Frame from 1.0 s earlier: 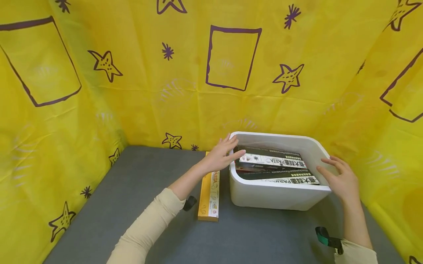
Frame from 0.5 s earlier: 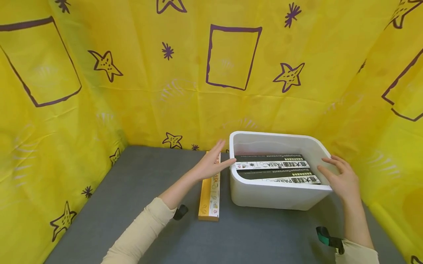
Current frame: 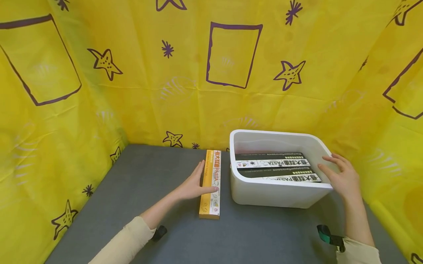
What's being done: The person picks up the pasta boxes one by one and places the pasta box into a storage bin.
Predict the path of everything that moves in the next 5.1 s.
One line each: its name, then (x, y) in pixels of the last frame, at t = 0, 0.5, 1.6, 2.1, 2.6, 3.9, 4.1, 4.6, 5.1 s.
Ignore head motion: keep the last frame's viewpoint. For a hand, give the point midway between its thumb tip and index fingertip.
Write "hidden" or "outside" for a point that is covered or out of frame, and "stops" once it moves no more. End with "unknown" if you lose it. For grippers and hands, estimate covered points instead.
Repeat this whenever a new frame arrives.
yellow pasta box: (211, 183) (211, 183) (213, 182) (212, 181) (211, 180) (203, 171) (202, 167) (205, 157) (220, 156)
left hand: (207, 173) (206, 194) (209, 199) (206, 199) (204, 197) (192, 187) (191, 183) (192, 175) (202, 170)

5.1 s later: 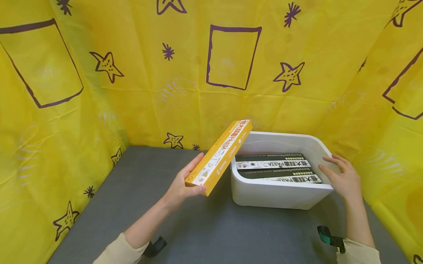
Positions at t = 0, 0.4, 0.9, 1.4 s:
yellow pasta box: (220, 156) (233, 158) (245, 166) (258, 167)
left hand: (202, 171) (211, 164) (221, 159) (227, 161)

